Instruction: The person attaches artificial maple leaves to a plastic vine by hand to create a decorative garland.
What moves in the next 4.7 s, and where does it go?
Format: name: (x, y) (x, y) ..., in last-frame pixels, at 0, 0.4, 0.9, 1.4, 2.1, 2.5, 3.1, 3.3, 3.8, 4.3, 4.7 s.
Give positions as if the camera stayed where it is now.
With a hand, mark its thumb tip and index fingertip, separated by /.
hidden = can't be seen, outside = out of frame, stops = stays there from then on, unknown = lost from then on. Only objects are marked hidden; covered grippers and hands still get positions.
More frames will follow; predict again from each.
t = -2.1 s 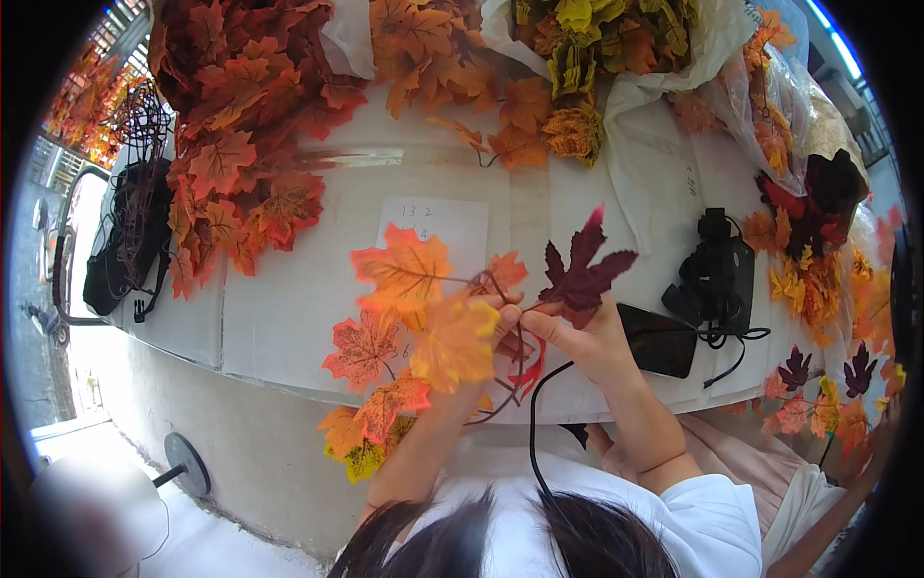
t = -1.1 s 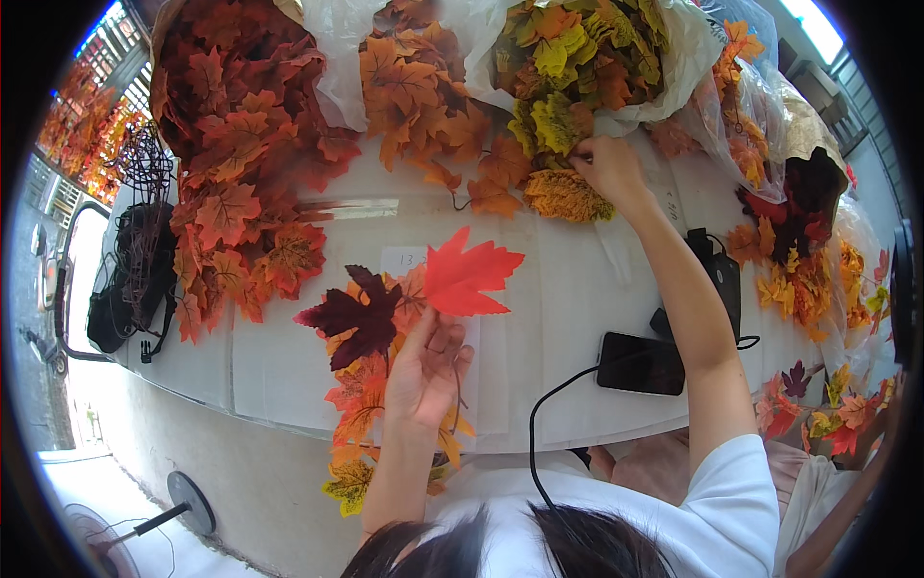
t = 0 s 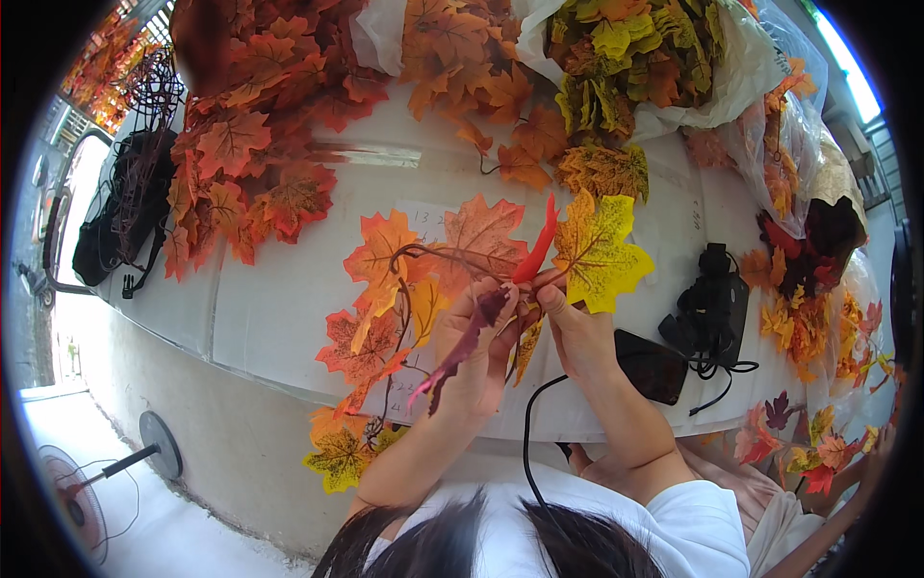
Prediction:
maple leaf vine garland: (411, 311) (414, 310) (413, 311) (414, 311) (411, 314) (415, 303) (363, 303) (347, 315) (236, 365) (219, 407) (235, 374)
yellow speckled leaf sprig: (580, 272) (586, 270) (583, 270) (570, 264) (561, 269) (560, 228) (475, 227) (445, 234) (186, 331) (210, 359) (229, 323)
left hand: (504, 294)/(504, 287) (503, 296)/(503, 291) (504, 294)/(504, 290) (503, 288)/(504, 289) (494, 293)/(494, 290) (497, 295)/(514, 294) (414, 323)/(454, 318) (419, 365)/(430, 347) (213, 446)/(207, 442) (239, 359)/(240, 346) (268, 339)/(279, 324)
right hand: (541, 291)/(541, 280) (549, 285)/(549, 274) (544, 291)/(536, 285) (537, 287)/(529, 281) (521, 295)/(516, 287) (543, 245)/(527, 248) (453, 223)/(451, 237) (430, 227)/(434, 240) (298, 191)/(297, 181) (371, 191)/(357, 189) (338, 171)/(335, 165)

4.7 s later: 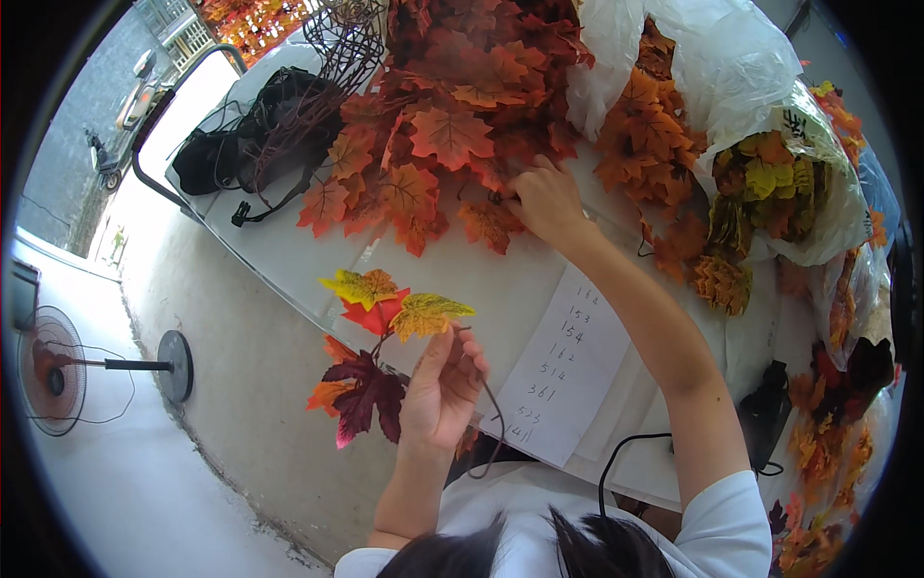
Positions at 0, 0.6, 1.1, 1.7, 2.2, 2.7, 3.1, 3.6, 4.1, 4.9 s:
maple leaf vine garland: (383, 354) (430, 349) (438, 357) (492, 343) (558, 366) (519, 301) (553, 302) (612, 324) (598, 344) (621, 364)
yellow speckled leaf sprig: (397, 303) (451, 297) (454, 309) (518, 296) (585, 325) (505, 278) (544, 286) (613, 302) (604, 314) (626, 333)
salmon and orange speckled leaf sprig: (505, 195) (593, 304) (590, 320) (633, 297) (657, 348) (578, 271) (589, 271) (649, 296) (648, 315) (688, 324)
red and burgundy leaf sprig: hidden hidden hidden hidden hidden hidden (827, 380) (796, 334) (775, 335) (729, 400)
red and burgundy leaf sprig: hidden hidden hidden hidden hidden hidden hidden (786, 366) (773, 362) (745, 356)
left hand: (437, 334)/(453, 324) (512, 330)/(526, 320) (530, 346)/(538, 331) (567, 354)/(577, 344) (618, 386)/(615, 384) (537, 268)/(562, 264) (578, 300)/(586, 298) (636, 321)/(645, 322) (636, 343)/(643, 345) (681, 383)/(684, 386)
right hand: (517, 204)/(514, 197) (560, 324)/(554, 323) (557, 354)/(558, 334) (608, 316)/(600, 310) (650, 361)/(654, 354) (819, 390)/(825, 389) (818, 362)/(826, 369) (809, 330)/(807, 328) (769, 354)/(770, 349) (691, 413)/(702, 397)

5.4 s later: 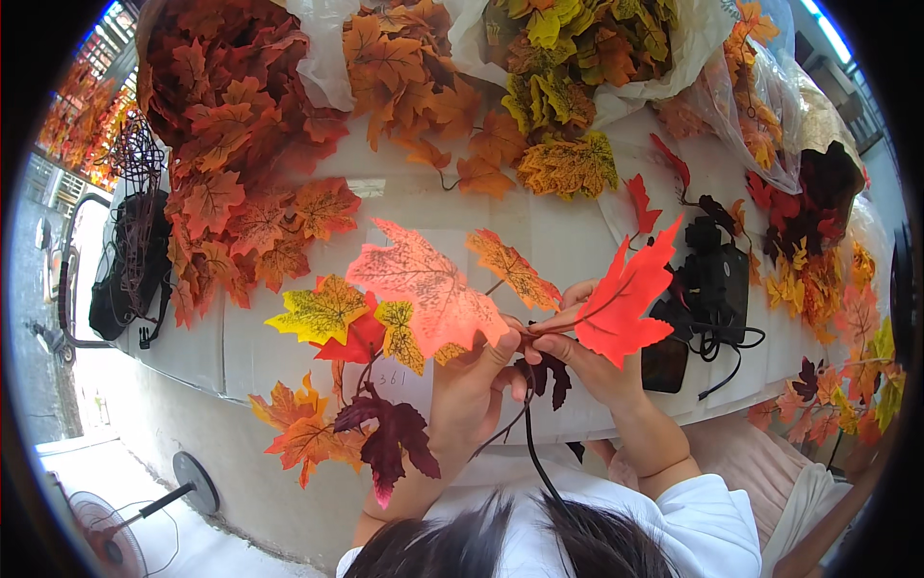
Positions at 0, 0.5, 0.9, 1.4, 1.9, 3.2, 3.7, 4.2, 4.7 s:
maple leaf vine garland: (404, 347) (405, 344) (405, 347) (398, 349) (399, 359) (382, 318) (369, 328) (386, 325) (373, 340)
yellow speckled leaf sprig: (364, 321) (361, 322) (358, 327) (351, 334) (354, 339) (352, 297) (346, 308) (347, 305) (342, 319)
salmon and orange speckled leaf sprig: (459, 285) (455, 286) (458, 289) (458, 300) (459, 311) (422, 241) (414, 262) (418, 245) (416, 259)
red and burgundy leaf sprig: (599, 318) (600, 315) (603, 317) (591, 335) (578, 355) (497, 271) (480, 272) (519, 267) (531, 283)
pale orange leaf sprig: hidden hidden hidden hidden hidden (764, 130) (745, 123) (750, 243) (577, 342)
left hand: (503, 329)/(516, 326) (501, 324)/(513, 322) (502, 326)/(512, 322) (493, 338)/(495, 331) (494, 344)/(496, 337) (443, 307)/(466, 311) (448, 308)/(459, 300) (495, 304)/(501, 306) (500, 320)/(507, 320)
right hand: (540, 344)/(540, 321) (540, 340)/(540, 318) (539, 339)/(540, 318) (529, 348)/(531, 334) (523, 354)/(523, 339) (760, 138)/(764, 142) (755, 132)/(757, 127) (726, 226)/(727, 213) (538, 329)/(542, 305)

